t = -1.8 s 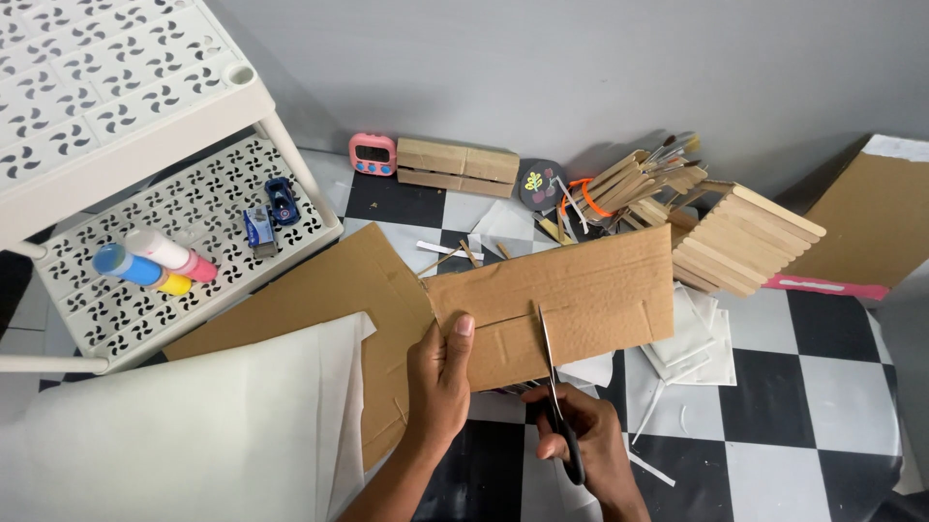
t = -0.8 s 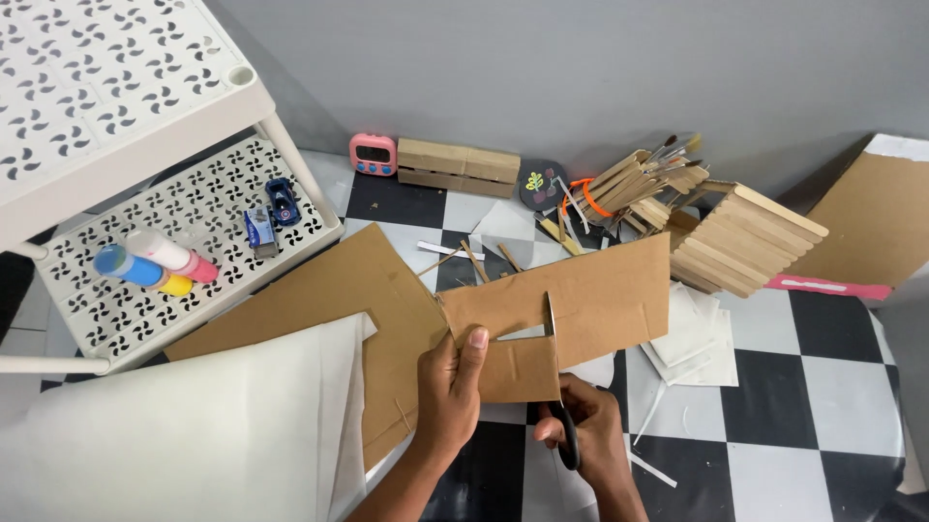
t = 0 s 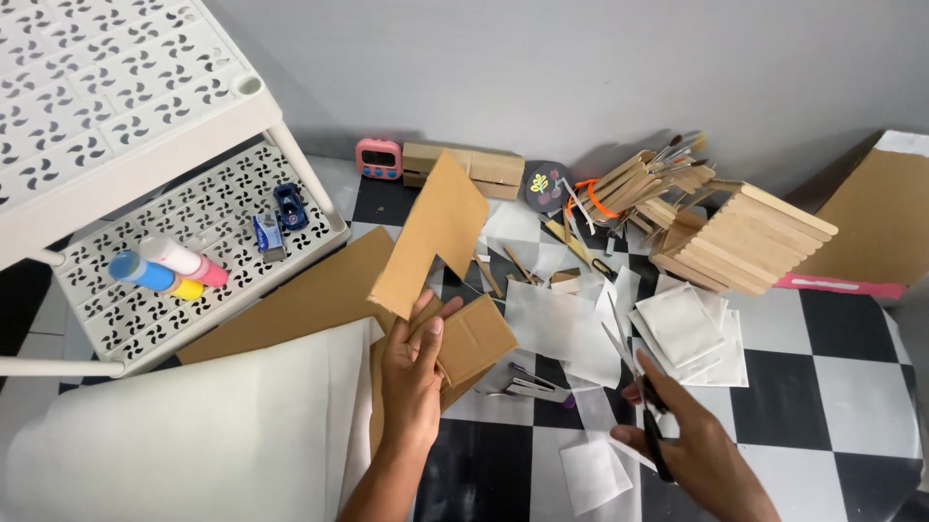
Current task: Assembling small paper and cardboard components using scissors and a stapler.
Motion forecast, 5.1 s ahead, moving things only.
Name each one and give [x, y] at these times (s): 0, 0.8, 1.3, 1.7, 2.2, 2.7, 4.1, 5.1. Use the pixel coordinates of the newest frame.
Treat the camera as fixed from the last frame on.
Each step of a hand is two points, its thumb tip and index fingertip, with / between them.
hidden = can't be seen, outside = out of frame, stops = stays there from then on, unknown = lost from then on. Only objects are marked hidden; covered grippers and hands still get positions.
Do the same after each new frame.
large notched cardboard piece: [436, 232] [438, 255] stops
small cardboard square: [475, 338] [480, 362] [446, 357] [448, 364] [454, 357] [460, 361] [460, 336] hidden
white paper rectangle: [543, 318] [543, 318] [543, 318] [543, 318] [543, 318] [579, 316] [641, 477] [485, 349]
white paper scrap with long tail: [592, 341] [592, 341] [592, 341] [592, 341] [592, 341] [583, 363] [578, 498] [452, 427]
left hand: [436, 317]/[434, 292] [483, 379]/[480, 351] [451, 371]/[473, 365] [456, 382]/[477, 376] [472, 379]/[467, 356] [456, 365]/[462, 337] [451, 347]/[453, 335] [465, 355]/[422, 386]
right hand: [618, 433]/[641, 350] [652, 421]/[650, 374] [641, 422]/[643, 381] [647, 437]/[660, 400] [557, 358]/[564, 315] [560, 322]/[561, 314] [663, 471]/[620, 468] [518, 360]/[532, 343]

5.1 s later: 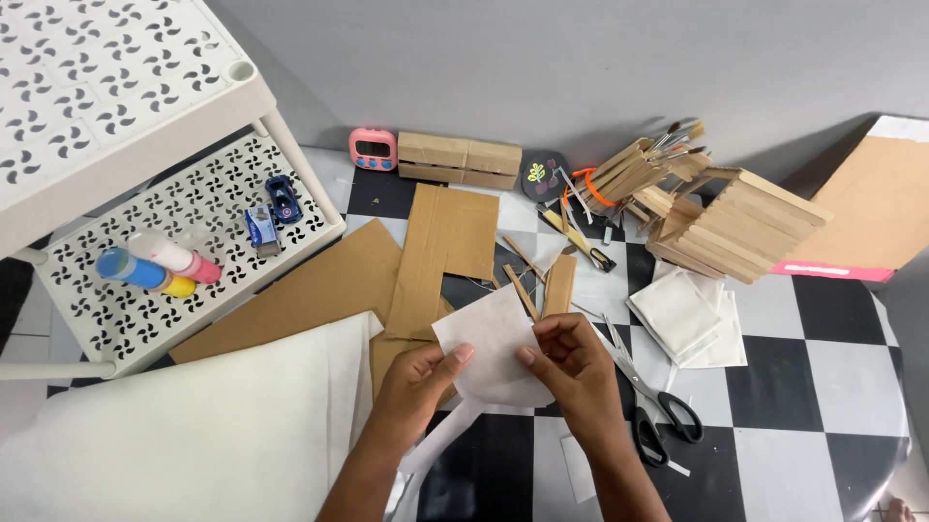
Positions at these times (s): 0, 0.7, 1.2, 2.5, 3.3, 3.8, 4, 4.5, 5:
white paper rectangle: [489, 342] [491, 352] [487, 353] [479, 315] [505, 322] [505, 324] [505, 323] [505, 323] [473, 316]
white paper scrap with long tail: [457, 421] [481, 426] [482, 433] [512, 260] [525, 265] [530, 267] [532, 268] [536, 267] [519, 269]
left hand: [469, 349]/[426, 381] [449, 340]/[456, 363] [450, 346]/[453, 339] [457, 342]/[454, 316] [478, 364]/[469, 368] [478, 366]/[466, 374] [479, 367]/[466, 375] [480, 366]/[465, 376] [455, 352]/[445, 355]
right hand: [521, 352]/[536, 335] [525, 356]/[537, 342] [524, 359]/[530, 339] [510, 353]/[516, 351] [522, 353]/[519, 358] [520, 353]/[521, 352] [519, 353]/[523, 354] [517, 361]/[519, 347] [520, 363]/[515, 344]

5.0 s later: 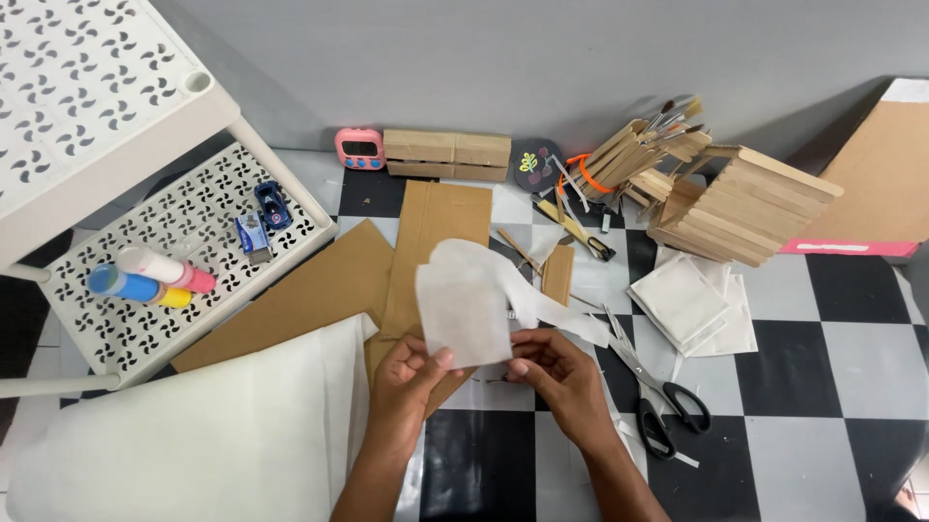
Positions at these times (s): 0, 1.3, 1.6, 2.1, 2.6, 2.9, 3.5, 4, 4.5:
small cardboard square: hidden [430, 344] [415, 336] [415, 342] [506, 318] [512, 301] [457, 341] hidden hidden
white paper rectangle: [464, 315] [560, 255] [481, 323] [446, 314] [475, 337] [481, 333] [486, 329] [484, 336] [484, 338]
white paper scrap with long tail: [495, 268] [477, 325] [501, 301] stops
left hand: [448, 352]/[440, 355] [430, 350]/[418, 352] [387, 357]/[391, 355] [446, 343]/[459, 356] [477, 357]/[477, 333] [471, 356]/[469, 329] [482, 356]/[472, 340] [477, 362]/[469, 342] [473, 363]/[467, 342]
right hand: [514, 360]/[510, 340] [600, 271]/[599, 273] [501, 370]/[494, 353] [448, 390]/[450, 362] [512, 346]/[514, 334] [516, 344]/[521, 351] [513, 350]/[528, 356] [514, 354]/[522, 348] [526, 360]/[523, 351]

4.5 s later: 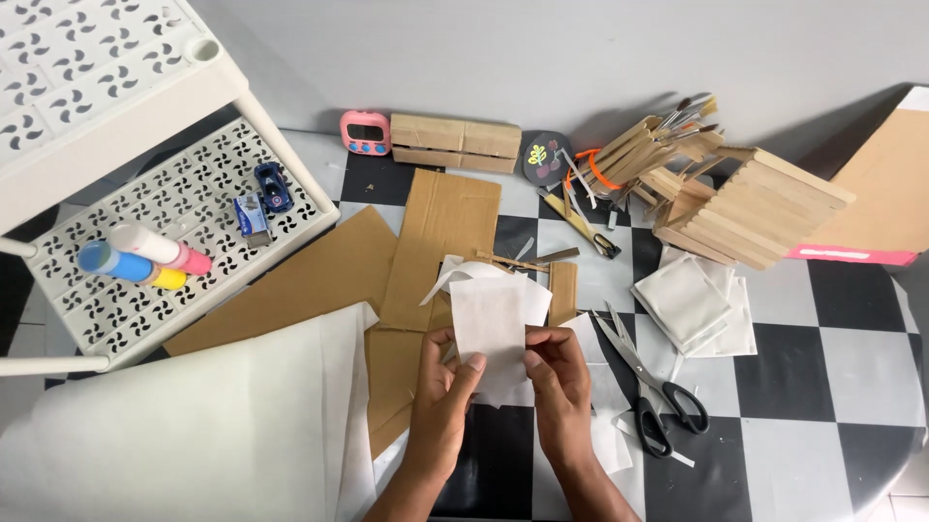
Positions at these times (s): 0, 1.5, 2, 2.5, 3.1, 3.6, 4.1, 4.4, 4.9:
white paper rectangle: [489, 332] [483, 361] [482, 362] [483, 361] [482, 361] [485, 362] [487, 360] [487, 362] [495, 350]
left hand: [478, 357]/[471, 335] [457, 344]/[458, 340] [451, 336]/[436, 360] [454, 335]/[438, 359] [451, 339]/[440, 359] [457, 340]/[439, 367] [460, 337]/[440, 366] [459, 336]/[439, 367] [482, 366]/[466, 368]
right hand: [531, 355]/[528, 346] [510, 373]/[524, 359] [519, 374]/[525, 361] [516, 383]/[527, 361] [521, 380]/[523, 361] [523, 377]/[525, 362] [518, 374]/[524, 359] [518, 375]/[524, 360] [526, 366]/[532, 353]

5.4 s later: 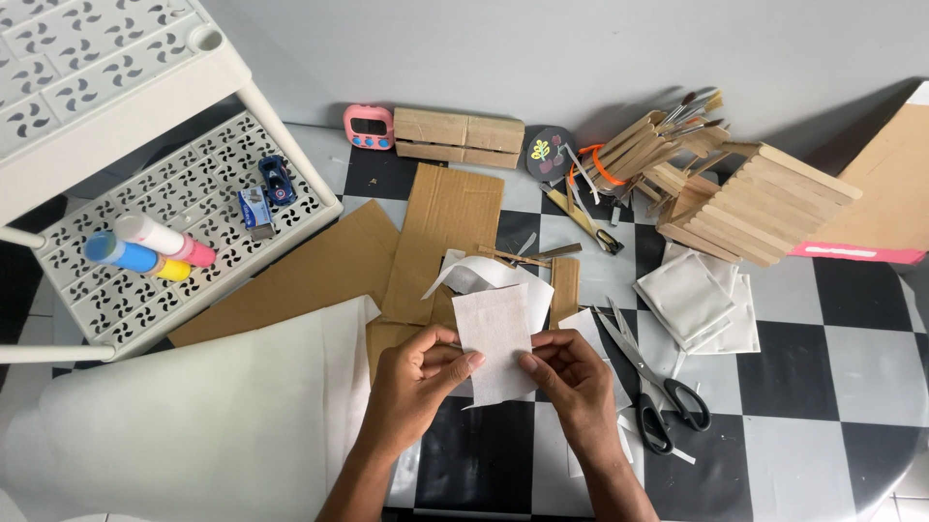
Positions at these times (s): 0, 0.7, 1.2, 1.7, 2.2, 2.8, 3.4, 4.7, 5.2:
white paper rectangle: [495, 344] [503, 331] [513, 295] [530, 275] [519, 282] stops
left hand: [482, 358]/[470, 359] [490, 343]/[478, 346] [502, 303]/[483, 312] [517, 281]/[504, 290] [506, 288]/[497, 291] [508, 292]/[503, 296] [509, 293]/[501, 296] [506, 313]/[515, 279] [510, 295]/[515, 290]
right hand: [525, 359]/[529, 347] [528, 344]/[531, 331] [543, 314]/[541, 302] [550, 292]/[550, 281] [538, 298]/[540, 287] [539, 302]/[539, 293] [539, 305]/[541, 294] [543, 302]/[548, 293] [541, 312]/[546, 289]

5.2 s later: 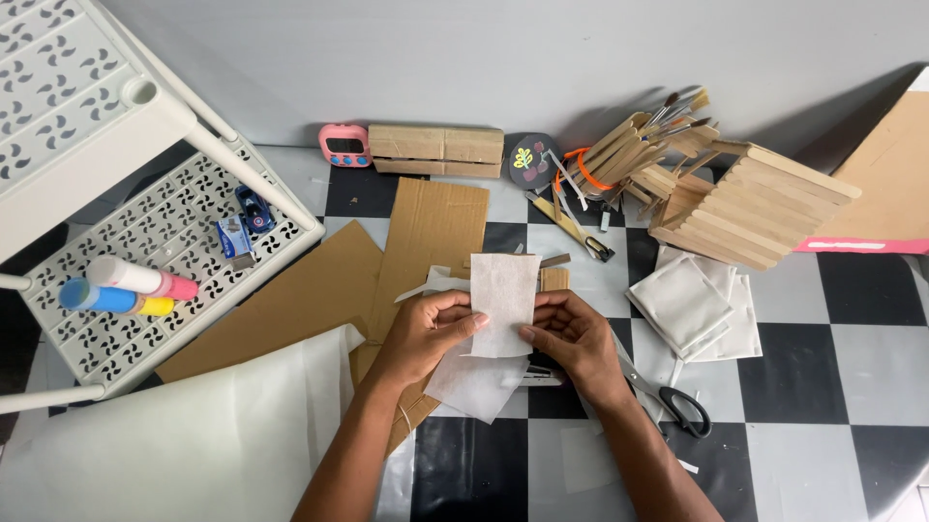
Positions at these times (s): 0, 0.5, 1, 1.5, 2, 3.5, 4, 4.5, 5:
small cardboard square: hidden hidden hidden hidden [502, 328] [524, 311] hidden hidden hidden
white paper rectangle: [504, 304] [502, 304] [504, 308] [500, 325] [492, 369] [505, 346] [498, 318] [460, 307] [468, 321]
purple and silver stapler: [541, 376] [541, 376] [541, 376] [541, 376] [541, 376] [541, 376] [541, 376] [538, 381] [588, 358]
left hand: [487, 320]/[494, 312] [487, 319]/[494, 314] [487, 322]/[491, 319] [496, 316]/[453, 342] [499, 344]/[452, 373] [327, 297]/[437, 292] [513, 339]/[517, 324] [471, 329]/[457, 355] [479, 345]/[475, 361]
right hand: [523, 333]/[528, 308] [523, 332]/[529, 308] [529, 320]/[532, 308] [527, 331]/[532, 334] [534, 343]/[533, 331] [567, 329]/[574, 332] [561, 329]/[560, 334] [514, 402]/[531, 364] [577, 384]/[581, 332]

